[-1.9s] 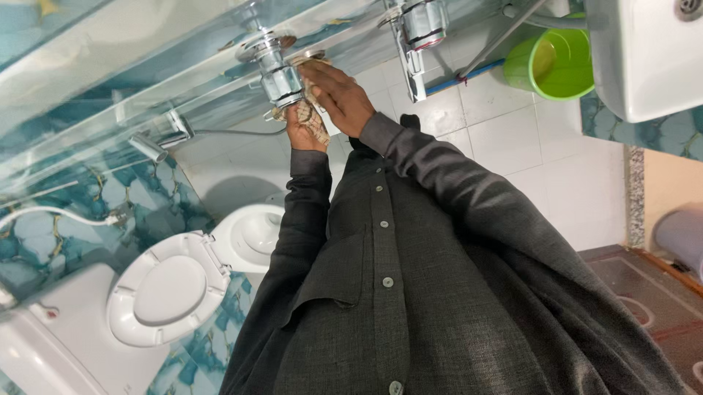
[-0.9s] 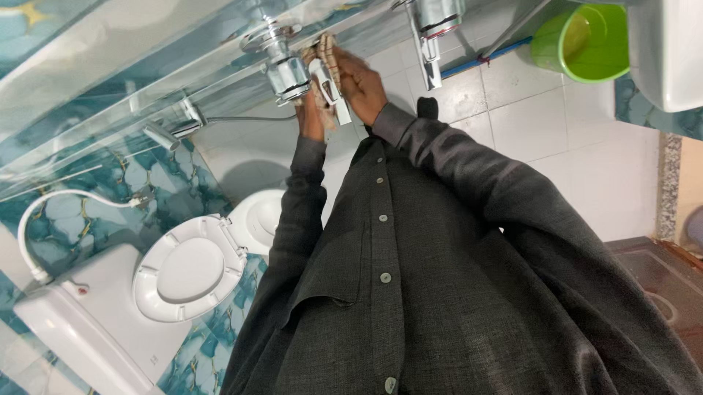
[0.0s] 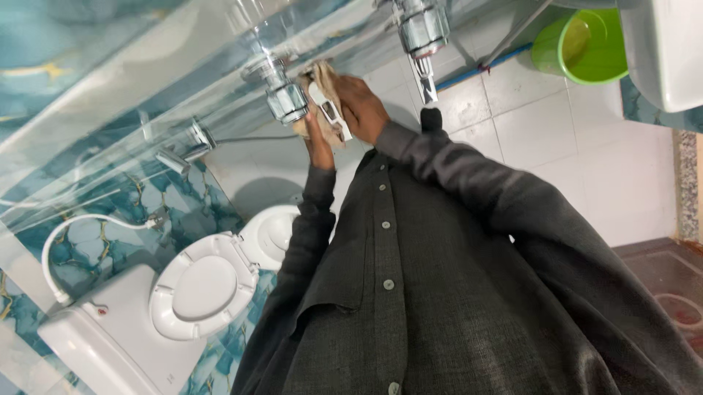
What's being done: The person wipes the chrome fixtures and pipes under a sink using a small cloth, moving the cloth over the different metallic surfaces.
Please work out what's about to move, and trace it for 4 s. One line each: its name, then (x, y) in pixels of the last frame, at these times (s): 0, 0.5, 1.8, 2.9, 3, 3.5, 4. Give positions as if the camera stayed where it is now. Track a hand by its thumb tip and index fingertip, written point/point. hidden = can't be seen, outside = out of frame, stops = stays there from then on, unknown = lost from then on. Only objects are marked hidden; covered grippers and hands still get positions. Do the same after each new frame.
beige checkered cloth: (325, 99) (318, 105) (310, 121) (335, 113) (331, 111) (321, 111) (331, 118)
left hand: (305, 117)/(309, 101) (302, 97)/(305, 88) (272, 139)/(296, 112) (309, 122)/(330, 106) (305, 119)/(326, 101) (279, 135)/(295, 106) (313, 103)/(304, 87)
right hand: (345, 102)/(329, 76) (343, 110)/(325, 86) (337, 92)/(326, 73) (338, 88)/(333, 87) (332, 91)/(325, 82) (367, 71)/(357, 68) (331, 100)/(320, 76)

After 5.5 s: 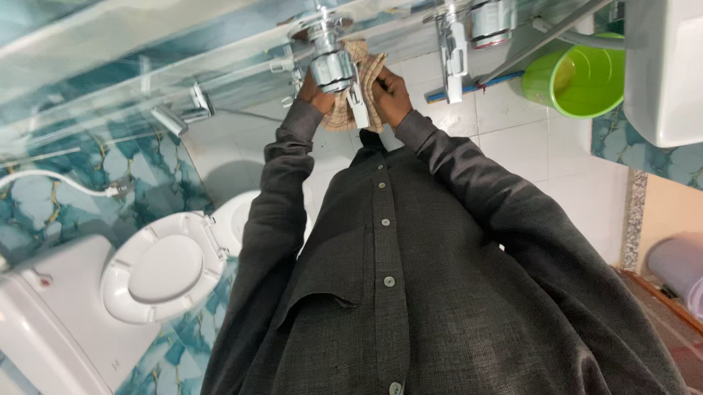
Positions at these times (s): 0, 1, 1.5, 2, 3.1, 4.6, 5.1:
beige checkered cloth: (354, 92) (346, 108) (347, 113) (342, 103) (341, 115) (330, 94) (329, 100)
left hand: (342, 71)/(344, 65) (328, 87)/(328, 71) (333, 113)/(339, 105) (331, 112)/(336, 100) (322, 114)/(336, 112) (329, 106)/(330, 96) (331, 109)/(330, 99)
right hand: (371, 84)/(358, 66) (371, 94)/(359, 84) (377, 78)/(362, 73) (370, 90)/(363, 82) (354, 92)/(342, 76) (350, 87)/(347, 56) (349, 91)/(350, 65)

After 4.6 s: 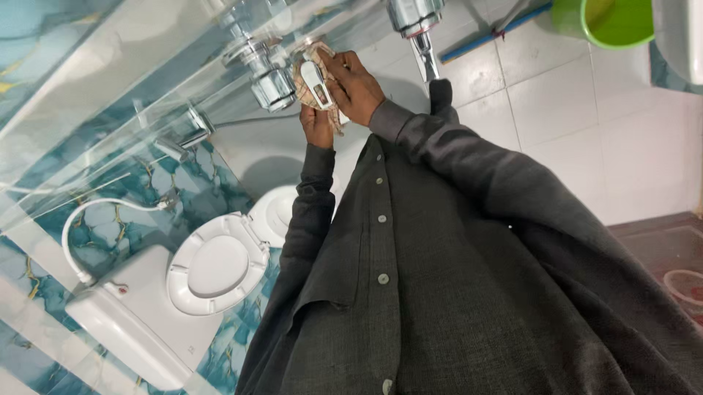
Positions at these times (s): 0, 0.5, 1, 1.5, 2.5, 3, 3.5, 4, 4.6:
beige checkered cloth: (319, 94) (319, 100) (333, 83) (326, 82) (313, 100) (334, 90) (327, 87) (334, 86) (315, 87)
left hand: (323, 105)/(323, 94) (325, 108)/(323, 97) (318, 87)/(316, 76) (320, 90)/(317, 80) (282, 108)/(287, 91) (322, 93)/(316, 78) (316, 91)/(312, 76) (288, 77)/(305, 65) (311, 88)/(317, 74)
right hand: (334, 86)/(323, 56) (333, 91)/(329, 64) (331, 69)/(327, 52) (331, 68)/(327, 44) (348, 73)/(327, 43) (347, 65)/(341, 59) (342, 69)/(320, 49) (344, 70)/(329, 58) (330, 82)/(329, 44)

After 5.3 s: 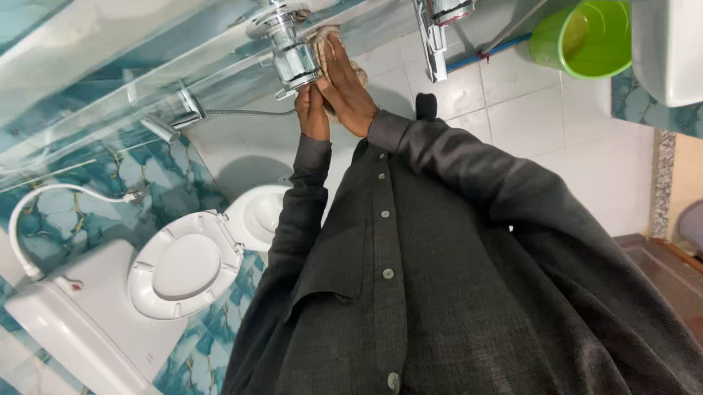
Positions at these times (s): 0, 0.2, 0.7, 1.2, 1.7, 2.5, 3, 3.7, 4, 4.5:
beige checkered cloth: (325, 57) (323, 73) (320, 65) (318, 71) (326, 71) (331, 108) (351, 134) (325, 95) (328, 104) (318, 78)
left hand: (317, 88)/(325, 79) (316, 100)/(313, 80) (311, 76)/(316, 87) (311, 78)/(307, 70) (322, 94)/(328, 99) (314, 122)/(324, 106) (337, 136)/(346, 122) (327, 108)/(328, 94) (328, 120)/(328, 104) (305, 103)/(313, 99)
right hand: (322, 93)/(327, 52) (322, 106)/(323, 62) (325, 89)/(325, 53) (333, 77)/(325, 51) (337, 88)/(330, 61) (339, 142)/(314, 115) (370, 119)/(362, 105) (335, 78)/(330, 62) (349, 94)/(341, 83) (348, 68)/(333, 55)

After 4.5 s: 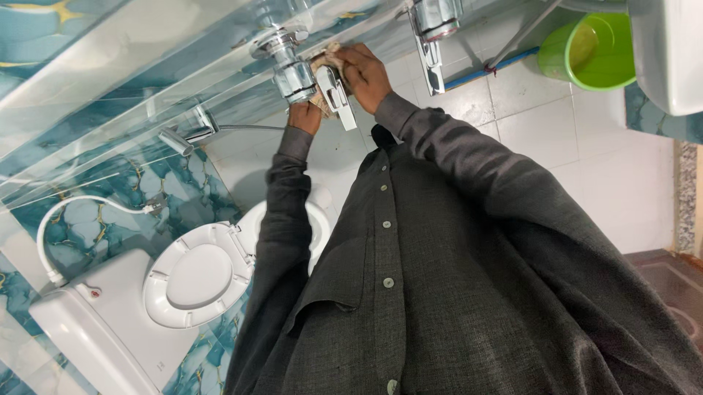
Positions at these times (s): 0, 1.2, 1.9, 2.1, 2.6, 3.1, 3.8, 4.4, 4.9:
beige checkered cloth: (323, 77) (335, 102) (360, 81) (351, 91) (351, 73) (347, 50) (355, 164) (271, 115) (273, 111)
left hand: (311, 103)/(318, 98) (310, 90)/(313, 75) (340, 99)/(345, 92) (338, 95)/(345, 103) (340, 90)/(343, 91) (339, 76)/(337, 69) (293, 172)/(326, 153) (241, 124)/(259, 92) (245, 132)/(261, 97)
right hand: (352, 67)/(338, 54) (371, 89)/(359, 82) (378, 71)/(368, 56) (356, 80)/(354, 56) (366, 57)/(347, 55) (360, 47)/(350, 59) (390, 143)/(380, 140) (285, 141)/(273, 93) (278, 170)/(256, 131)

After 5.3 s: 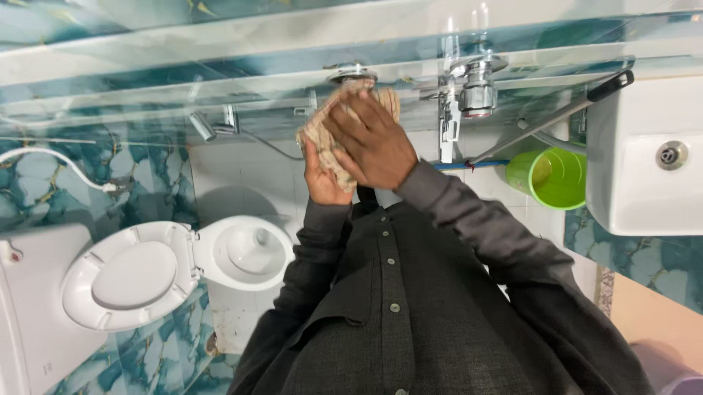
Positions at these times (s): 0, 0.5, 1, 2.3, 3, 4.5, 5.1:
beige checkered cloth: (334, 123) (362, 100) (371, 103) (350, 123) (330, 109) (364, 133) (290, 135)
left hand: (303, 137)/(327, 109) (391, 130)/(382, 101) (360, 124)/(347, 92) (314, 129)/(331, 113) (311, 141)/(343, 146) (330, 126)/(348, 110) (229, 138)/(261, 101)
right hand: (335, 151)/(327, 117) (392, 113)/(367, 104) (389, 126)/(386, 99) (366, 135)/(358, 112) (334, 133)/(321, 100) (391, 104)/(392, 97) (349, 127)/(364, 98)

